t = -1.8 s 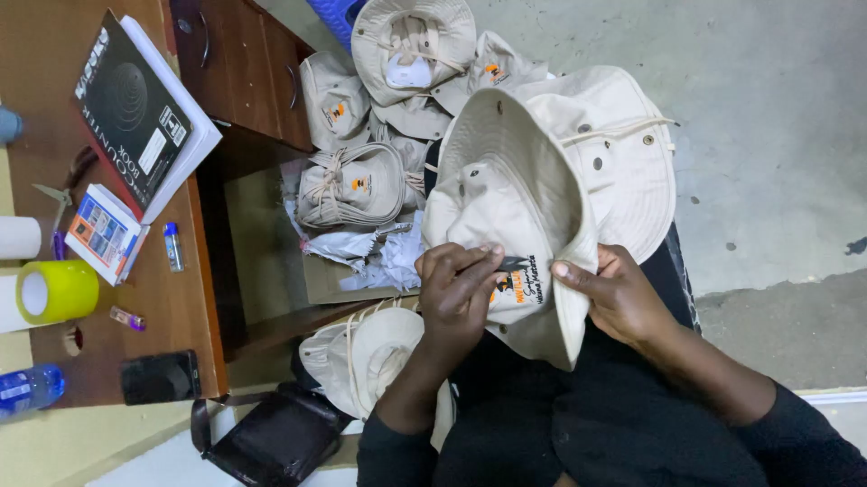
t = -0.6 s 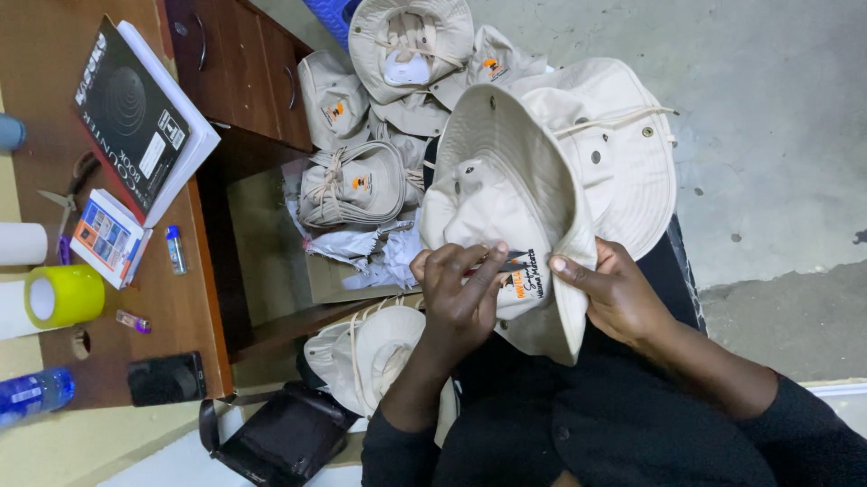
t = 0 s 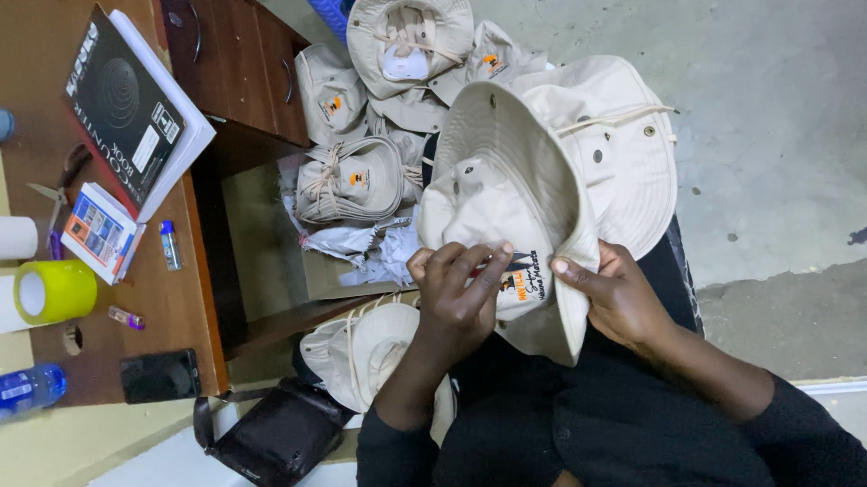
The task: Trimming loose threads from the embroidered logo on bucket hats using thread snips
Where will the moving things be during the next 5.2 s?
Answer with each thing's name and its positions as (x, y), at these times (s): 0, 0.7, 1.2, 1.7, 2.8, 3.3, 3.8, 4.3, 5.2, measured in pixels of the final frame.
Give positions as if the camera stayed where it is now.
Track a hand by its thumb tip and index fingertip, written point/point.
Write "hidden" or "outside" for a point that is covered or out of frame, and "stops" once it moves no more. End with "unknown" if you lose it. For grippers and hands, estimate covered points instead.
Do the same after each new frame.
small thread snips: (504, 264) (501, 264) (502, 260) (505, 265) (512, 283) (514, 282) (515, 279) (515, 275) hidden
left hand: (501, 272)/(511, 252) (501, 276)/(506, 246) (506, 272)/(509, 243) (507, 267)/(510, 254) (520, 295)/(523, 270) (524, 293)/(526, 265) (524, 285)/(524, 268) (518, 275)/(522, 262) (545, 390)/(578, 364)
right hand: (542, 268)/(533, 254) (541, 270)/(533, 260) (536, 273)/(529, 260) (542, 271)/(537, 253) (546, 259)/(545, 260) (548, 256)/(546, 254) (553, 254)/(549, 246) (552, 254)/(548, 244) (554, 252)/(527, 256)

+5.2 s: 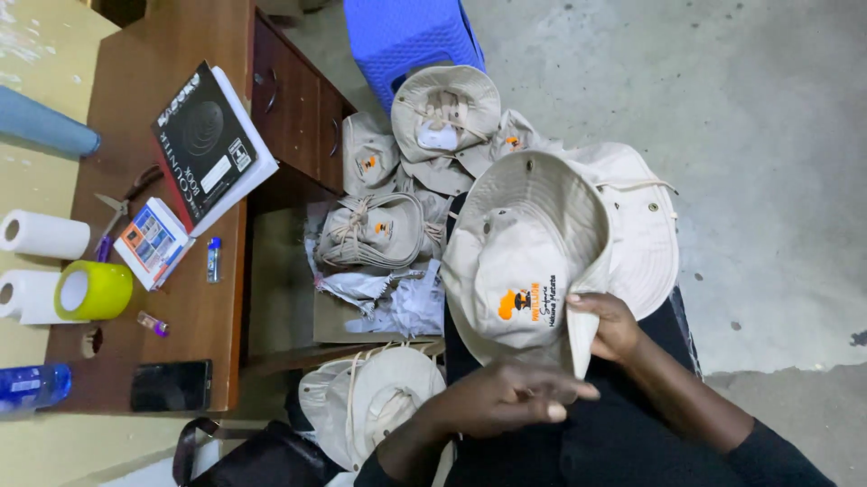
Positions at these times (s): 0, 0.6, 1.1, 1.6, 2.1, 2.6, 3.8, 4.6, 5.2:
beige bucket hat with logo: (526, 257) (528, 264) (532, 265) (536, 272) (569, 180) (565, 206) (555, 275) (556, 273) (565, 259)
small thread snips: hidden hidden hidden (379, 296) (400, 331) (524, 243) (512, 316) (525, 312) (446, 294)
left hand: (563, 412)/(593, 393) (471, 310)/(469, 283) (479, 310)/(486, 283) (383, 284)/(383, 264) (406, 315)/(430, 305) (528, 255)/(516, 235) (530, 317)/(528, 305) (540, 304)/(536, 305) (468, 275)/(466, 282)
right hand: (570, 301)/(544, 304) (577, 293)/(556, 299) (569, 306)/(560, 292) (574, 293)/(557, 269) (552, 285)/(523, 263) (551, 301)/(529, 284) (548, 304)/(544, 302) (546, 304)/(544, 303) (545, 323)/(529, 318)

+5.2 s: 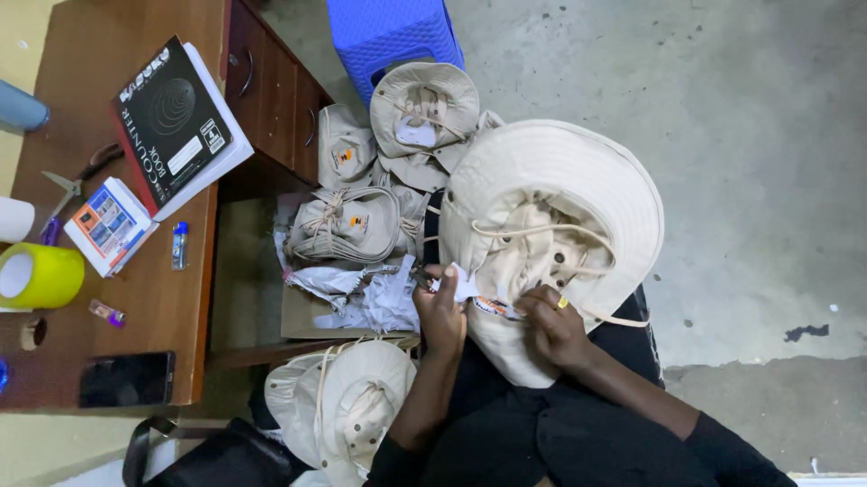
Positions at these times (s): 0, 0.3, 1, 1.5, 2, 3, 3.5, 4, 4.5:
beige bucket hat with logo: (549, 248) (561, 243) (577, 247) (578, 255) (578, 248) (574, 249) stops
small thread snips: (431, 281) (293, 270) (504, 274) (488, 290) (520, 284) hidden hidden (484, 258) hidden
white embroidery backing scrap: (458, 284) (327, 266) hidden hidden hidden hidden hidden hidden hidden
white embroidery backing scrap: hidden (570, 303) (524, 303) (533, 306) (537, 304) (534, 301) (515, 302) (498, 303) (539, 308)
left hand: (452, 263)/(451, 270) (324, 260)/(326, 266) (521, 282)/(512, 283) (510, 282)/(512, 285) (528, 292)/(530, 277) (523, 277)/(516, 278) (502, 261)/(499, 265) (514, 269)/(508, 267) (525, 297)/(538, 283)
right hand: (528, 309)/(512, 304) (582, 298)/(579, 300) (523, 277)/(524, 279) (569, 270)/(556, 261) (542, 290)/(543, 288) (553, 275)/(544, 269) (535, 313)/(537, 313) (530, 316)/(526, 319) (550, 295)/(541, 297)

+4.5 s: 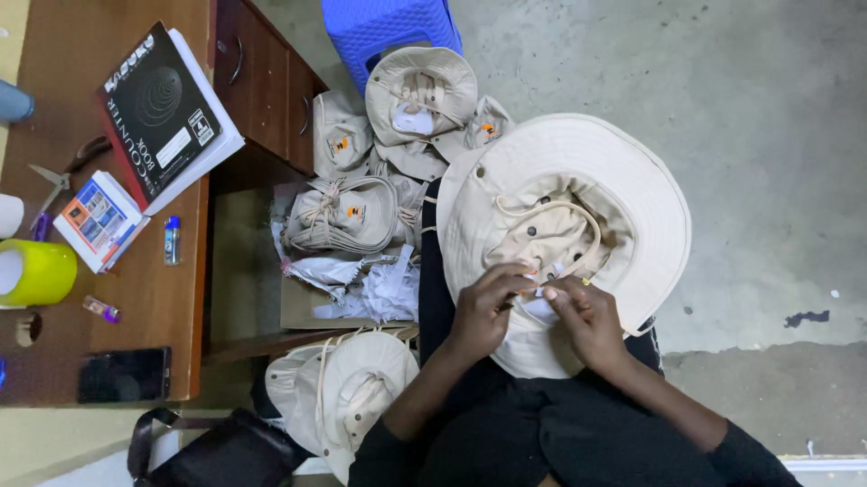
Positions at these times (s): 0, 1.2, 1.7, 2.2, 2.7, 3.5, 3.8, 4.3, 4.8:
beige bucket hat with logo: (566, 241) (570, 247) (571, 251) (576, 250) (540, 237) (572, 270) (577, 262) (551, 251) (517, 278)
small thread snips: hidden hidden (456, 309) hidden hidden hidden (454, 323) (481, 388) (511, 331)
white embroidery backing scrap: (536, 303) (509, 353) (484, 348) (310, 320) hidden hidden hidden hidden hidden
left hand: (522, 292)/(535, 278) (509, 327)/(499, 345) (479, 308)/(476, 336) (301, 291)/(309, 288) (410, 277)/(421, 257) (513, 339)/(507, 308) (495, 321)/(477, 292) (504, 363)/(487, 327) (507, 304)/(508, 296)
right hand: (547, 289)/(538, 291) (522, 299)/(560, 327) (517, 303)/(548, 334) (548, 291)/(576, 319) (534, 282)/(563, 323) (527, 253)/(515, 269) (561, 239)/(534, 245) (604, 228)/(538, 230) (605, 267)/(569, 250)

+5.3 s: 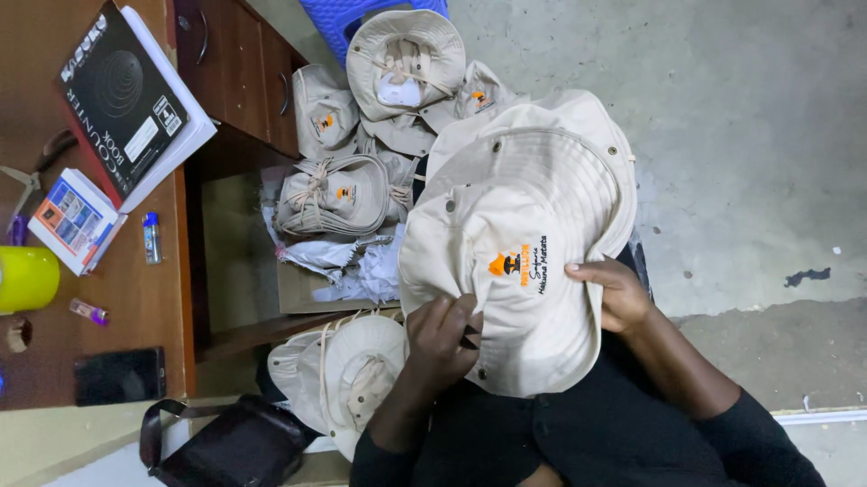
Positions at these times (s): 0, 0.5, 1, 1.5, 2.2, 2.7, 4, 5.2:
beige bucket hat with logo: (515, 260) (506, 249) (503, 253) (501, 251) (500, 257) (384, 294) (329, 412) (329, 412)
beige bucket hat with logo: (566, 119) (566, 119) (566, 119) (566, 119) (566, 119) (532, 182) (532, 187) (530, 192)
small thread snips: (469, 335) (428, 332) (478, 312) (448, 294) hidden hidden (509, 210) (411, 203)
left hand: (477, 308)/(477, 301) (445, 306)/(434, 281) (498, 297)/(484, 269) (468, 286)/(473, 267) (382, 287)/(373, 248) (338, 313)/(345, 299) (500, 226)/(507, 207) (445, 187)/(439, 198)
right hand: (569, 273)/(549, 260) (545, 291)/(528, 265) (536, 303)/(521, 276) (538, 311)/(515, 278) (559, 314)/(517, 283) (527, 271)/(528, 274) (536, 200)/(536, 205) (599, 222)/(628, 200)

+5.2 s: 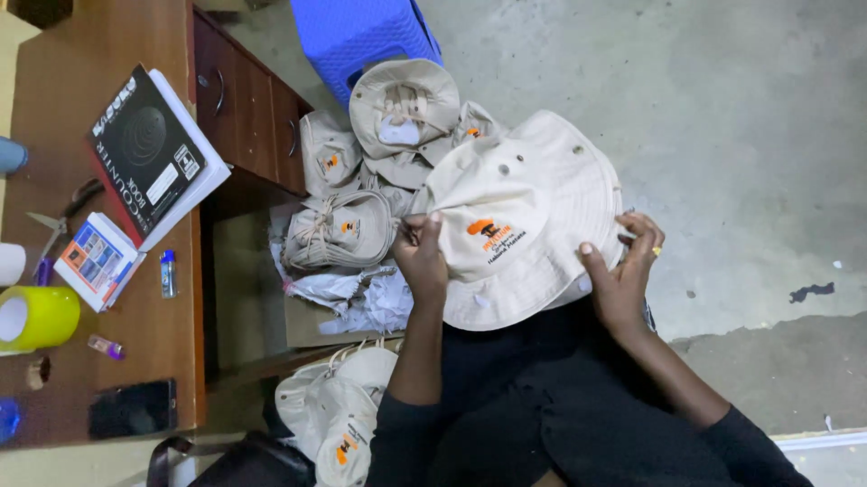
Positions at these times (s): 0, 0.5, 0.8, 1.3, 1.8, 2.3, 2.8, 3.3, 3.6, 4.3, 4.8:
beige bucket hat with logo: (515, 221) (517, 259) (502, 269) (488, 271) (484, 269) (487, 268) (484, 270) (486, 276) (484, 276) (489, 273) (494, 273)
small thread snips: (410, 235) (447, 279) (504, 327) (489, 328) (488, 323) (490, 326) (485, 326) (480, 331) (477, 323) (465, 324) (474, 317)
left hand: (441, 220)/(436, 230) (461, 267)/(442, 262) (504, 335)/(494, 290) (487, 336)/(481, 315) (487, 334)/(481, 312) (489, 337)/(485, 316) (489, 336)/(484, 311) (481, 339)/(477, 321) (478, 334)/(473, 311) (475, 331)/(468, 312) (471, 333)/(464, 317)
right hand: (585, 246)/(610, 225) (538, 282)/(535, 251) (522, 299)/(520, 260) (510, 315)/(509, 279) (509, 314)/(510, 281) (512, 311)/(512, 280) (509, 314)/(505, 281) (538, 329)/(517, 310) (534, 332)/(512, 291) (547, 329)/(524, 301) (570, 328)/(535, 288)

